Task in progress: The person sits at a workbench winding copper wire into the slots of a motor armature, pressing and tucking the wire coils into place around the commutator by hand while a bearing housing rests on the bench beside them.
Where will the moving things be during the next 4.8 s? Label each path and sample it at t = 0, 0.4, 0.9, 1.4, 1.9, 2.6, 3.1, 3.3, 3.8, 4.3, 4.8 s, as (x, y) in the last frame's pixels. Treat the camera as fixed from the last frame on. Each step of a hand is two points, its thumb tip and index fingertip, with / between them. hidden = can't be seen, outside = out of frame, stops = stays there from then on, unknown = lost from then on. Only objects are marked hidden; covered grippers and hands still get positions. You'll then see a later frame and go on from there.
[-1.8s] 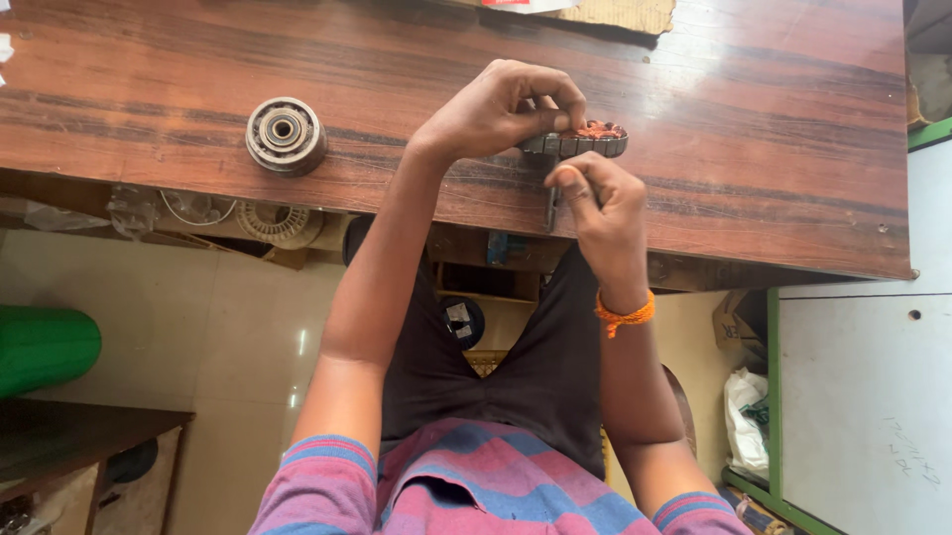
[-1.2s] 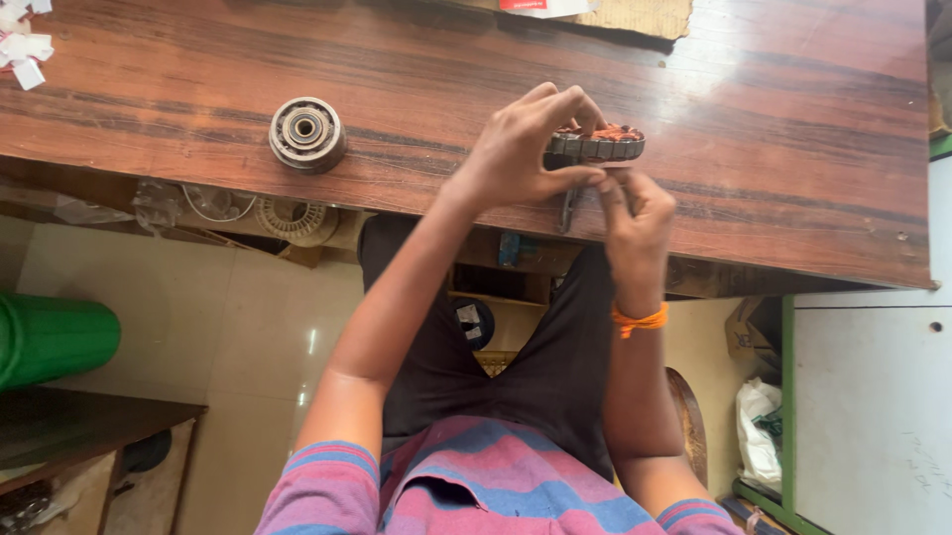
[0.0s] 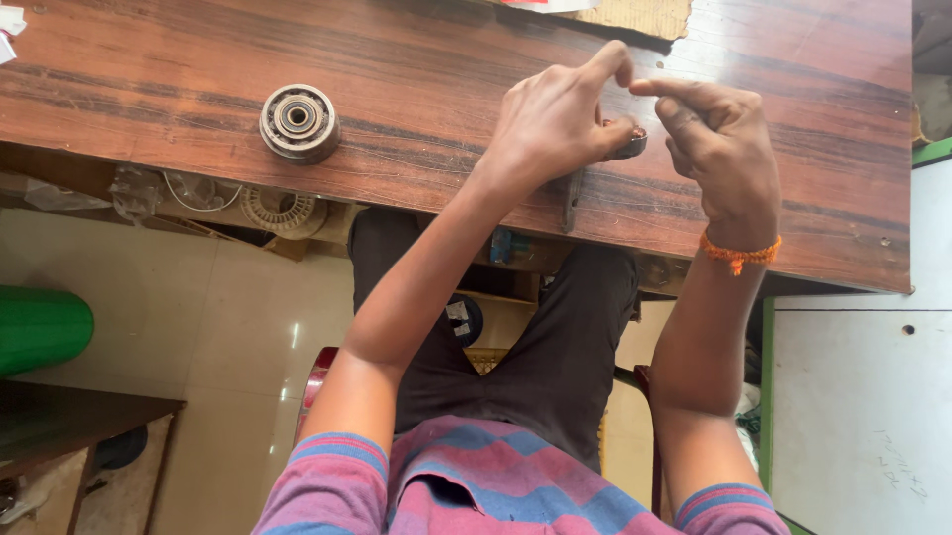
thin copper wire strand: hidden (578, 168) (575, 169) (632, 176) hidden hidden hidden (597, 161) (575, 184) hidden hidden
left hand: (619, 121)/(608, 94) (587, 125)/(597, 114) (587, 128)/(592, 119) (629, 171)/(617, 131) (613, 173)/(603, 139) (619, 166)/(604, 135) (624, 124)/(628, 115) (589, 125)/(599, 116) (578, 130)/(593, 124) (616, 177)/(614, 133) (608, 173)/(607, 133)
right hand: (661, 103)/(638, 94) (598, 177)/(580, 187) (575, 189)/(561, 192) (654, 166)/(634, 179) (643, 141)/(620, 136) (639, 135)/(621, 125) (659, 129)/(640, 139) (615, 171)/(599, 182) (580, 213)/(568, 215) (643, 204)/(620, 207) (646, 144)/(621, 144)

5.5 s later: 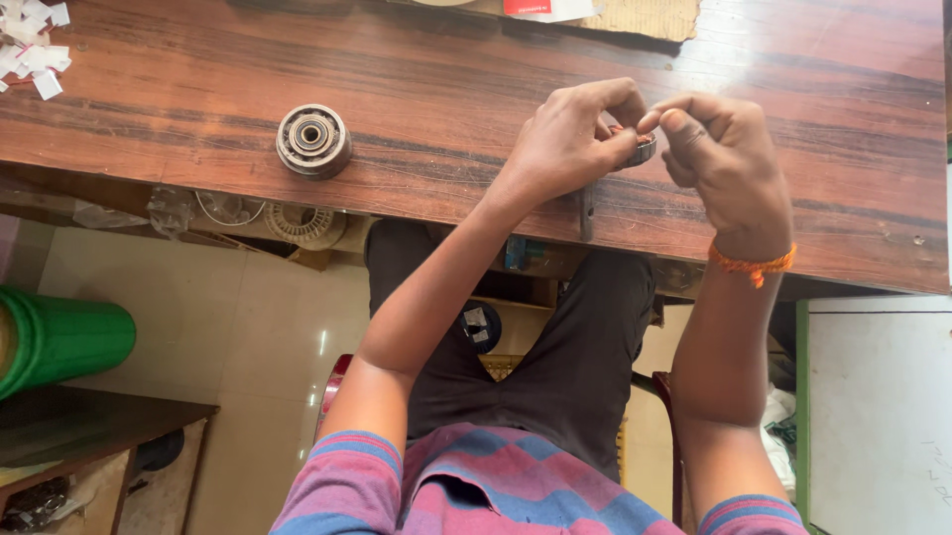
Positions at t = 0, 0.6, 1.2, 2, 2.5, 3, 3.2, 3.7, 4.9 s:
motor armature with copper coils and shaft: (602, 149) (598, 159) (597, 155) (604, 162) (603, 160) (599, 160) (601, 156) (599, 163) (600, 168)
thin copper wire strand: hidden (585, 180) hidden hidden hidden hidden hidden (609, 183) hidden
left hand: (638, 136)/(634, 121) (587, 141)/(600, 138) (609, 187)/(597, 146) (622, 191)/(623, 144) (624, 184)/(627, 140) (623, 181)/(620, 143) (629, 155)/(615, 134) (602, 143)/(610, 136) (623, 190)/(614, 152)
right hand: (667, 111)/(646, 127) (592, 194)/(579, 199) (592, 189)/(587, 197) (619, 187)/(604, 197) (666, 176)/(648, 175) (657, 140)/(633, 124) (654, 130)/(631, 110) (616, 192)/(611, 202) (646, 153)/(641, 172)

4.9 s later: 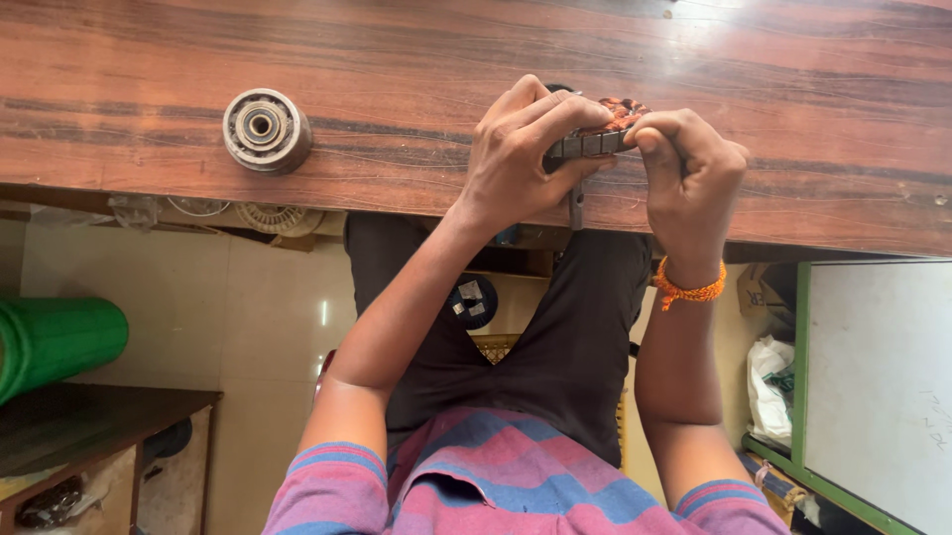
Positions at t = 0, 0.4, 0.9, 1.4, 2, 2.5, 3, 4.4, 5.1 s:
left hand: (615, 163)/(604, 121) (616, 168)/(609, 126) (628, 133)/(599, 112) (589, 125)/(595, 113) (562, 132)/(580, 123) (607, 182)/(610, 126) (608, 174)/(612, 123) (575, 127)/(589, 117) (592, 181)/(602, 123)
right hand: (640, 121)/(634, 141) (627, 106)/(627, 109) (626, 76)/(646, 81) (626, 138)/(634, 144) (569, 176)/(575, 178) (603, 187)/(599, 189) (631, 135)/(630, 144) (592, 170)/(595, 179) (591, 177)/(588, 165)

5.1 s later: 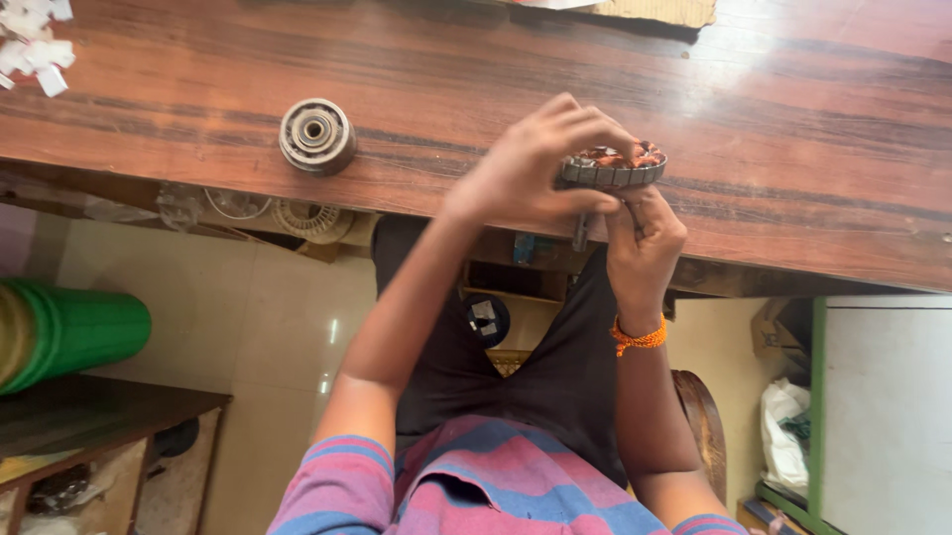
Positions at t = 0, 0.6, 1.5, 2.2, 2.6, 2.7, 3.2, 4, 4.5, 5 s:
motor armature with copper coils and shaft: (608, 168) (610, 164) (612, 161) (602, 168) (603, 170) (603, 170) (610, 182) (599, 177) (609, 176) (619, 142)
left hand: (613, 200)/(624, 147) (615, 192)/(633, 146) (642, 170)/(633, 132) (593, 154)/(602, 148) (599, 158)/(609, 152) (597, 157)/(609, 152) (611, 218)/(645, 150) (619, 197)/(625, 153) (614, 197)/(626, 154) (627, 164)/(636, 123)
right hand: (612, 198)/(610, 187) (657, 195)/(660, 195) (650, 108)/(658, 112) (628, 181)/(642, 182) (602, 196)/(608, 199) (591, 200)/(595, 206) (604, 206)/(606, 204) (642, 161)/(648, 165) (651, 141)/(656, 147) (657, 83)/(663, 85)

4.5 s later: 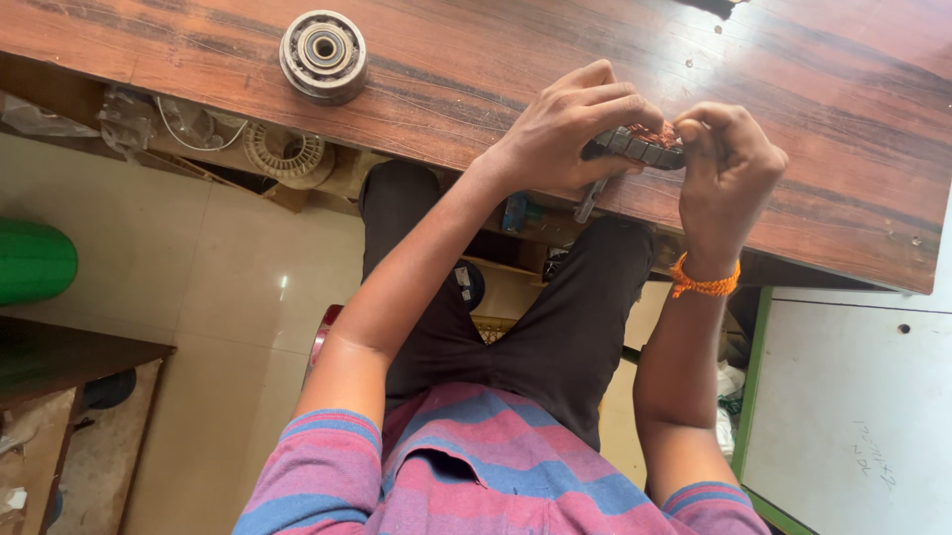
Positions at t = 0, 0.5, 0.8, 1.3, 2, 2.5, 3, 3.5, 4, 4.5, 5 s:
motor armature with copper coils and shaft: (634, 144) (647, 110) (646, 109) (647, 106) (638, 102) (644, 106) (646, 108) (653, 111) stops
thin copper wire strand: hidden hidden hidden hidden (626, 123) (624, 142) (646, 150) (669, 159) (692, 168) hidden hidden
left hand: (633, 167)/(657, 122) (650, 134)/(670, 91) (643, 135)/(660, 84) (673, 92)/(643, 66) (638, 74)/(638, 84) (645, 75)/(659, 82) (657, 146)/(666, 88) (660, 141)/(681, 97) (663, 140)/(675, 93) (655, 141)/(667, 91) (680, 101)/(660, 83)
right hand: (684, 111)/(685, 119) (697, 50)/(699, 55) (687, 33)/(692, 39) (666, 20)/(683, 26) (620, 139)/(627, 151) (617, 164)/(616, 170) (609, 172)/(606, 170) (657, 178)/(644, 180) (749, 175)/(729, 181) (753, 109)/(732, 89) (714, 73)/(690, 52)

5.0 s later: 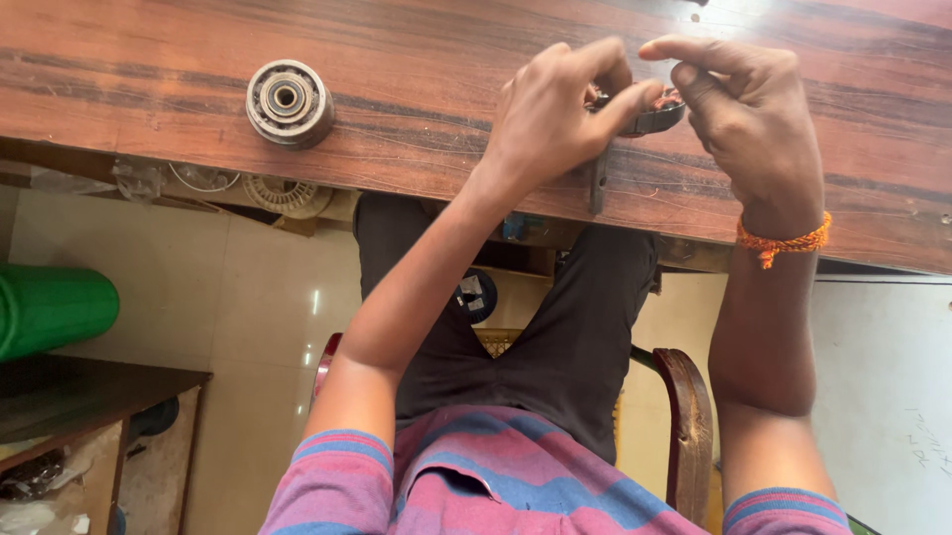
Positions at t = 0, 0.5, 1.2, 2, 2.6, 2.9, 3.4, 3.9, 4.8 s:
thin copper wire strand: hidden hidden hidden hidden hidden hidden (609, 154) (653, 156) hidden
left hand: (649, 101)/(627, 84) (616, 97)/(625, 87) (612, 132)/(617, 95) (631, 154)/(641, 108) (652, 114)/(620, 94) (635, 96)/(641, 86) (614, 108)/(621, 93) (641, 155)/(637, 104) (625, 163)/(626, 117)
right hand: (678, 70)/(651, 51) (660, 118)/(656, 125) (625, 159)/(617, 157) (668, 106)/(663, 108) (643, 46)/(662, 49) (657, 90)/(670, 104) (614, 170)/(614, 176) (675, 151)/(668, 154) (676, 101)/(678, 106)

